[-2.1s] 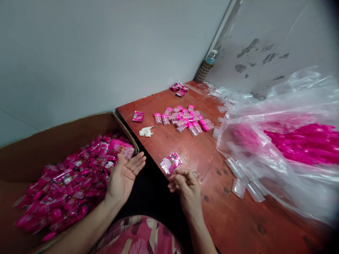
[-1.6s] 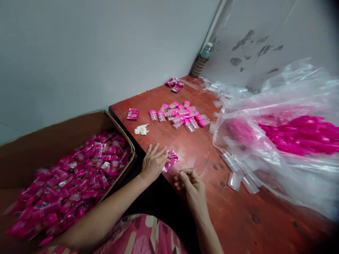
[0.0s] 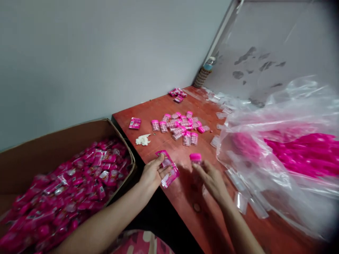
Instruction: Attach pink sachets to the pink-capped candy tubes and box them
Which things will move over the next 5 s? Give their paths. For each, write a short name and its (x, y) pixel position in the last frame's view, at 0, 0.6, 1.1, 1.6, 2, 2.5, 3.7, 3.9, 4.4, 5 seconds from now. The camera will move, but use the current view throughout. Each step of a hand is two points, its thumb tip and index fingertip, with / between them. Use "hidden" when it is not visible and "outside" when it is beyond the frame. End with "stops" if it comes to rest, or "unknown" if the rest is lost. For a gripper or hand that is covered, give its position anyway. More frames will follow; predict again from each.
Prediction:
pink printed sachet: (165, 159) (181, 167) (182, 166) (182, 170) (184, 175) (177, 169) (128, 161) hidden hidden hidden
pink-capped candy tube: (196, 164) (183, 186) (184, 187) (185, 187) (178, 194) (177, 189) (131, 162) hidden hidden hidden
left hand: (163, 155)/(163, 156) (182, 167)/(183, 173) (187, 177)/(186, 183) (187, 180)/(186, 189) (184, 186)/(178, 192) (181, 177)/(181, 183) (131, 167)/(145, 165) (161, 175)/(162, 163) (170, 173)/(174, 171) (171, 173)/(175, 170)
right hand: (194, 164)/(196, 169) (180, 186)/(179, 190) (181, 187)/(180, 190) (183, 187)/(184, 184) (191, 180)/(189, 175) (189, 185)/(187, 179) (188, 184)/(188, 184) (188, 183)/(187, 186) (184, 180)/(182, 181) (182, 179)/(182, 177)

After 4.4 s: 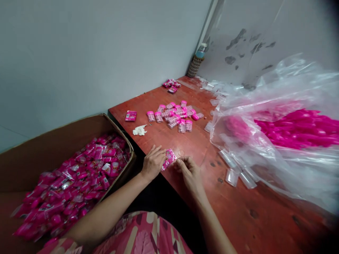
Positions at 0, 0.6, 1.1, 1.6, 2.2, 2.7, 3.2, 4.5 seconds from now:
pink printed sachet: (168, 159) (167, 160) (171, 150) (162, 146) (160, 144) (160, 143) (158, 144) (162, 144)
pink-capped candy tube: (189, 126) (189, 126) (189, 126) (189, 126) (189, 126) (189, 126) (189, 126) (175, 161)
left hand: (166, 157)/(170, 155) (167, 157)/(171, 154) (172, 153)/(172, 160) (165, 147)/(163, 154) (162, 145)/(159, 152) (162, 145)/(159, 151) (161, 145)/(160, 150) (162, 143)/(162, 144)
right hand: (179, 160)/(178, 162) (177, 160)/(178, 159) (174, 149)/(175, 145) (202, 115)/(204, 115) (190, 114)/(191, 116) (215, 121)/(214, 122) unknown

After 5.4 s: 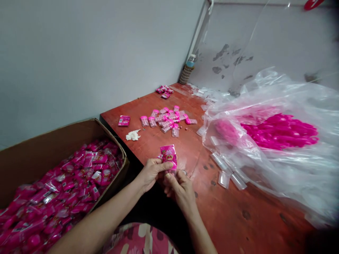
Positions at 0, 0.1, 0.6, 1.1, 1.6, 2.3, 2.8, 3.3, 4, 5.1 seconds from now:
pink printed sachet: (161, 163) (161, 163) (161, 163) (161, 163) (165, 161) (158, 162) (150, 153) (152, 146) (163, 150) (166, 153)
pink-capped candy tube: (191, 121) (191, 121) (191, 121) (191, 121) (191, 121) (191, 121) (190, 120) (189, 135) (167, 165) (167, 169)
left hand: (173, 165)/(172, 170) (174, 166)/(173, 173) (170, 170)/(173, 173) (155, 166)/(155, 155) (162, 163)/(165, 158) (160, 160)/(159, 165) (151, 149)/(151, 152) (149, 142)/(149, 144) (164, 152)/(165, 158) (169, 159)/(170, 166)
right hand: (169, 174)/(169, 178) (169, 173)/(168, 177) (169, 174)/(173, 170) (177, 170)/(176, 174) (171, 162)/(174, 157) (176, 129)/(177, 132) (193, 121)/(190, 118) (185, 134)/(186, 138) (164, 166)/(162, 169) (166, 169)/(165, 172)

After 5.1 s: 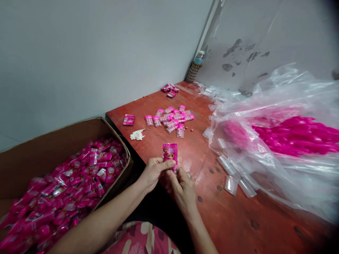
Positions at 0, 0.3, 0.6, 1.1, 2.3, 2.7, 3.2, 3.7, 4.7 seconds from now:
pink printed sachet: hidden hidden hidden (163, 165) (167, 164) (156, 156) (149, 153) (144, 150) (157, 153)
pink-capped candy tube: hidden hidden hidden hidden hidden hidden (174, 118) (172, 126) (169, 169)
left hand: (174, 162)/(174, 169) (174, 163)/(173, 171) (175, 167)/(175, 172) (129, 157)/(139, 153) (166, 160)/(169, 164) (156, 152)/(157, 158) (151, 151)/(149, 157) (144, 148)/(144, 150) (157, 151)/(157, 151)
right hand: (170, 172)/(169, 175) (172, 174)/(170, 172) (174, 174)/(176, 171) (179, 168)/(179, 170) (169, 158)/(170, 153) (170, 158)/(172, 153) (168, 120)/(178, 119) (172, 127)/(175, 123) (172, 170)/(172, 170)

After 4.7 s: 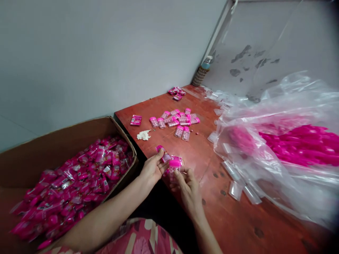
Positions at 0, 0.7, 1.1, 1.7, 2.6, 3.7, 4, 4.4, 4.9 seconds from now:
pink printed sachet: (163, 154) (172, 153) (176, 156) (125, 145) hidden hidden hidden hidden hidden
pink-capped candy tube: (175, 169) (175, 169) (176, 167) (128, 144) hidden hidden hidden hidden hidden
pink printed sachet: (176, 164) (176, 164) (176, 164) (176, 164) (179, 161) (159, 155) (156, 151) (152, 147) (163, 150)
pink-capped candy tube: (179, 131) (179, 131) (179, 131) (179, 131) (179, 131) (178, 129) (174, 127) (169, 142) (167, 163)
left hand: (163, 151)/(163, 151) (177, 159)/(174, 163) (179, 163)/(177, 169) (145, 154)/(149, 150) (180, 165)/(180, 154) (161, 151)/(160, 154) (155, 147)/(155, 149) (150, 143)/(150, 145) (163, 147)/(163, 153)
right hand: (178, 171)/(178, 171) (176, 172)/(178, 171) (180, 171)/(182, 169) (184, 168)/(184, 168) (187, 157)/(188, 155) (180, 129)/(184, 130) (174, 131)/(178, 129) (169, 143)/(170, 148) (167, 166)/(165, 169)

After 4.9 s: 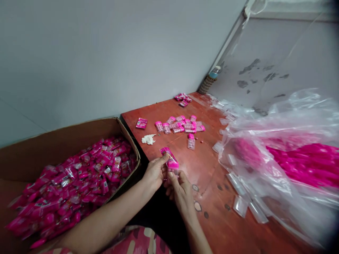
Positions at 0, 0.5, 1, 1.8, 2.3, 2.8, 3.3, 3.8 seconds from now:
pink printed sachet: (168, 157) (176, 159) (179, 163) (122, 150) hidden hidden hidden hidden
pink-capped candy tube: (173, 171) (180, 176) (181, 176) (124, 151) hidden hidden hidden hidden
pink printed sachet: (169, 170) (169, 170) (169, 170) (169, 170) (172, 169) (172, 171) (171, 166) (157, 158)
left hand: (169, 154)/(169, 160) (180, 166)/(176, 172) (183, 170)/(181, 180) (143, 158)/(150, 155) (172, 168)/(175, 165) (172, 169)/(175, 165) (170, 163)/(172, 162) (157, 156)/(156, 161)
right hand: (171, 173)/(169, 176) (175, 177)/(174, 182) (179, 176)/(175, 182) (186, 174)/(184, 176) (184, 175)/(183, 178) (185, 178)/(183, 178) (177, 162)/(179, 157) (162, 128)/(164, 131)

